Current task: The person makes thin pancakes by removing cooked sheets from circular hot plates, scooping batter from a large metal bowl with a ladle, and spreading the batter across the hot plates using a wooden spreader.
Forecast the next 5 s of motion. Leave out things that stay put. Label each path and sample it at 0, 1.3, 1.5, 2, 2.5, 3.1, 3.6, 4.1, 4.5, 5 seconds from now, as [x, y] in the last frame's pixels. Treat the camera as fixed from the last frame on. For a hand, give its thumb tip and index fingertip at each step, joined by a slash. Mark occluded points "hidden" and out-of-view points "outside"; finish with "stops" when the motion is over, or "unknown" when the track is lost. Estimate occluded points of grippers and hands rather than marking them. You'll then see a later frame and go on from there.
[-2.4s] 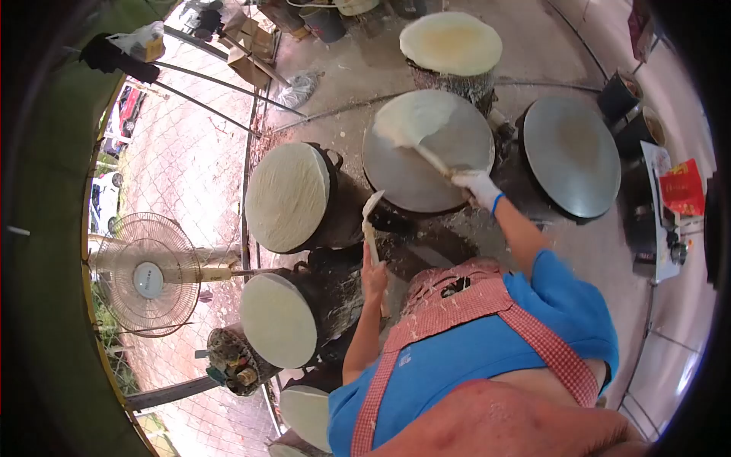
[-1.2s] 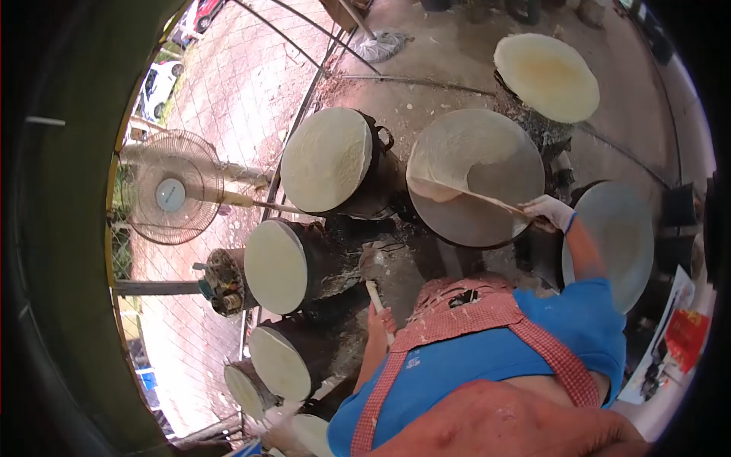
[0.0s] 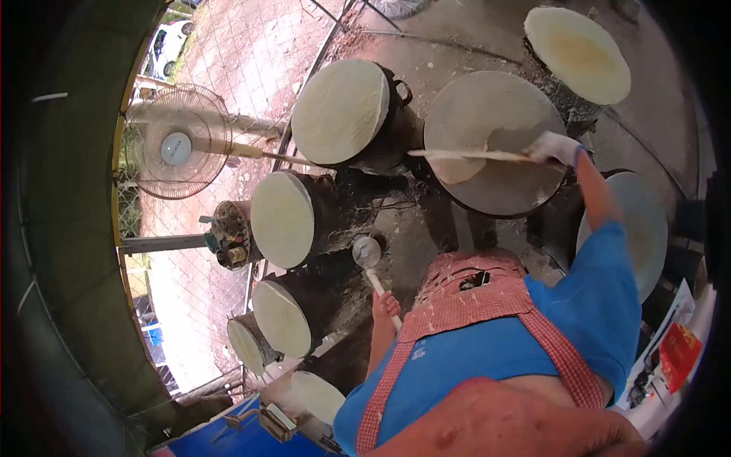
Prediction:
metal ladle with pale handle: [375, 281] [358, 295] [353, 305] [378, 303] [398, 284] [386, 292] [372, 288] [411, 204] [425, 218] [359, 284]
long flat wooden spreader: [477, 155] [486, 221] [511, 218] [528, 204] [514, 217] [535, 189] [569, 158] [541, 207] [497, 222] [431, 213]
left hand: [388, 292]/[381, 288] [356, 316]/[366, 301] [351, 326]/[360, 314] [377, 316]/[378, 317] [395, 303]/[385, 311] [384, 302]/[378, 311] [375, 296]/[370, 301] [421, 215]/[414, 214] [430, 228]/[429, 233] [365, 296]/[369, 286]
right hand: [537, 162]/[531, 158] [486, 264]/[491, 256] [516, 271]/[522, 265] [527, 240]/[531, 235] [525, 267]/[530, 262] [541, 227]/[543, 216] [566, 204]/[568, 198] [549, 243]/[554, 240] [510, 271]/[516, 266] [462, 254]/[471, 242]

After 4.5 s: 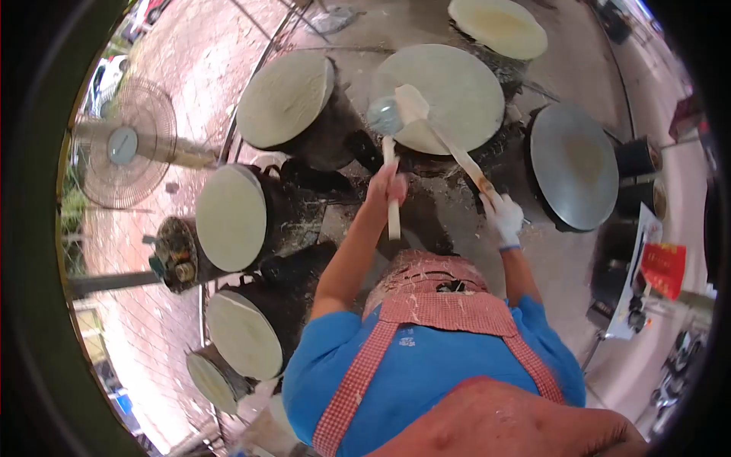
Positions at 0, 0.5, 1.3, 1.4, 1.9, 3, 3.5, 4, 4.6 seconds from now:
metal ladle with pale handle: [388, 154] [331, 242] [365, 390] [363, 388] [373, 383] [347, 411] [355, 419] [421, 430] outside
long flat wooden spreader: [457, 153] [390, 162] [292, 344] [294, 355] [238, 367] [194, 384] [197, 382] [366, 442] [391, 446]
thin round cooked pancake: [243, 335] [243, 335] [243, 335] [243, 335] [238, 348] [201, 397] [213, 386] stops
left hand: [395, 164]/[395, 170] [340, 254]/[341, 244] [372, 392]/[366, 388] [372, 390]/[366, 386] [385, 385]/[375, 381] [354, 410]/[346, 407] [358, 419]/[355, 412] [425, 425]/[421, 424] outside
right hand: [482, 197]/[486, 190] [431, 193]/[435, 183] [308, 311]/[295, 306] [298, 315]/[286, 312] [224, 338]/[219, 336] [178, 371]/[178, 368] [208, 376]/[207, 365] [343, 436]/[337, 434] [386, 435]/[375, 432]

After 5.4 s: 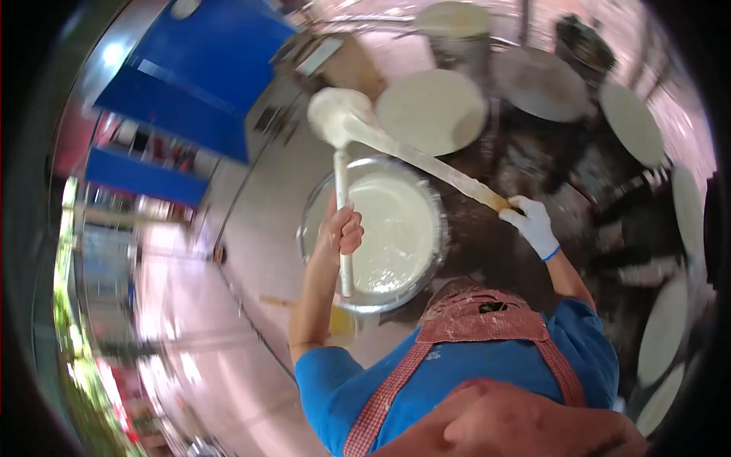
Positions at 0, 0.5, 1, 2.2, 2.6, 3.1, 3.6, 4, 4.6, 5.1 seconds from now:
metal ladle with pale handle: [342, 177] [601, 303] [594, 450] [617, 381] [620, 369] [608, 351] [602, 342] [594, 330] [587, 318] [598, 296]
long flat wooden spreader: [434, 167] [582, 355] outside outside outside [580, 452] outside [571, 454] [602, 431] [554, 438]
left hand: [347, 205]/[348, 206] [596, 299]/[595, 305] [588, 447]/[593, 451] [609, 370]/[620, 378] [607, 366]/[622, 362] [594, 356]/[605, 347] [589, 351]/[598, 343] [582, 340]/[589, 330] [577, 329]/[580, 319] [592, 294]/[592, 290]
right hand: [503, 215]/[506, 207] [551, 403]/[551, 401] outside outside outside outside outside outside outside [522, 432]/[520, 432]

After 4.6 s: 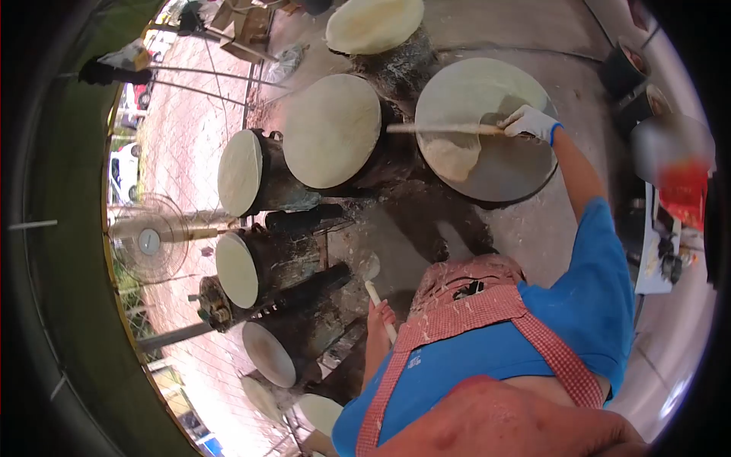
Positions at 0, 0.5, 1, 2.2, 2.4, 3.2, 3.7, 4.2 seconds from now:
metal ladle with pale handle: [373, 295] [355, 283] [346, 296] [374, 282] [363, 286] [375, 228] [407, 210] [312, 237]
long flat wooden spreader: [448, 128] [499, 210] [457, 213] [528, 142] [542, 176] [542, 181] [487, 199] [352, 181]
left hand: [387, 300]/[379, 297] [358, 291]/[355, 295] [348, 310]/[347, 308] [374, 297]/[367, 305] [360, 299]/[355, 307] [377, 242]/[369, 250] [414, 222]/[415, 225] [313, 242]/[317, 242]
right hand: [519, 130]/[511, 125] [509, 276]/[513, 268] [468, 255]/[475, 247] [531, 185]/[531, 183] [526, 212]/[529, 204] [543, 219]/[547, 212] [492, 257]/[495, 246] [397, 225]/[402, 209]

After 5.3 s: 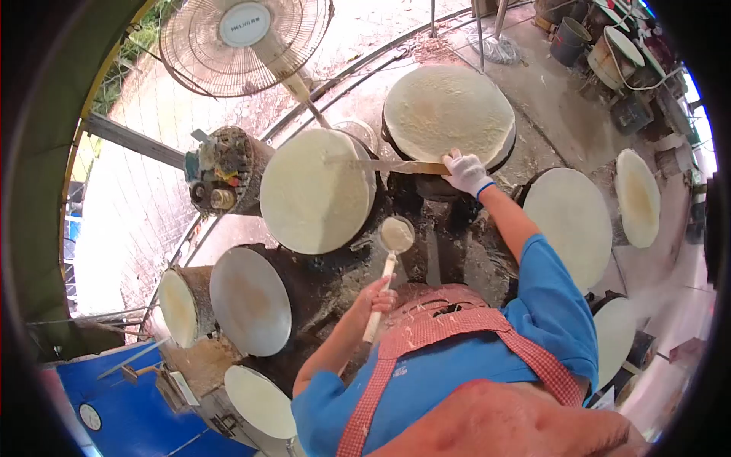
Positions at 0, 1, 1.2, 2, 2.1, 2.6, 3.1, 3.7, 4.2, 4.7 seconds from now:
metal ladle with pale handle: [389, 267] [432, 255] [458, 261] [465, 295] [446, 327] outside [373, 454] outside outside [332, 454]
long flat wooden spreader: [394, 166] [624, 98] [660, 185] [639, 163] [619, 209] [311, 443] [346, 447] outside outside [342, 410]
thin round cooked pancake: [448, 115] [581, 77] [640, 140] [633, 195] stops
left hand: [386, 276]/[394, 275] [426, 266]/[435, 266] [449, 266]/[462, 266] [464, 303]/[475, 298] [445, 333]/[454, 325] outside [366, 455]/[370, 455] outside outside [330, 454]/[330, 454]
right hand: [447, 174]/[451, 157] [633, 106]/[632, 106] [665, 182]/[663, 183] [631, 194]/[633, 196] [594, 175]/[597, 172] [322, 425]/[314, 416] [344, 440]/[337, 432] outside outside/[335, 448] [363, 391]/[363, 379]

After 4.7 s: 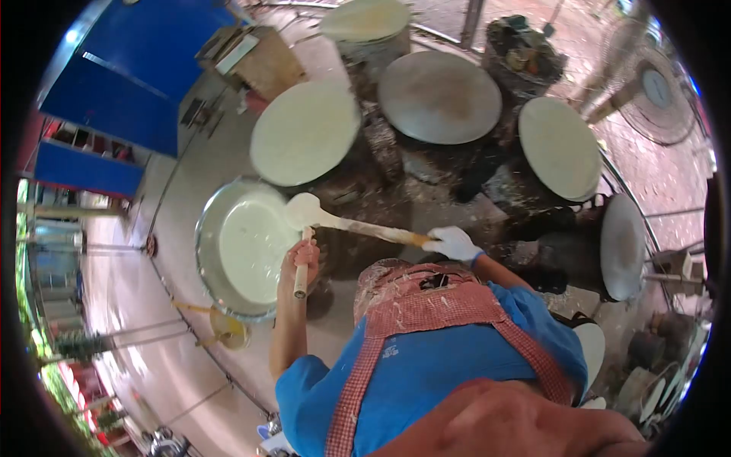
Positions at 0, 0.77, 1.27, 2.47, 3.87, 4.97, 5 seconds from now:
metal ladle with pale handle: [305, 240] [424, 70] [391, 83] [365, 185] [348, 249] [320, 255] [320, 255]
long flat wooden spreader: [375, 231] [497, 97] [443, 70] [469, 72] [442, 111] [468, 134] [471, 132]
left hand: [301, 238]/[308, 238] [420, 89]/[419, 69] [391, 99]/[385, 78] [381, 205]/[366, 192] [360, 258]/[352, 255] [323, 272]/[320, 275] [325, 271]/[321, 275]
right hand: [427, 247]/[431, 240] [508, 135]/[510, 128] [465, 103]/[467, 104] [485, 96]/[481, 97] [498, 115]/[494, 113] [474, 182]/[476, 182] [474, 176]/[477, 176]

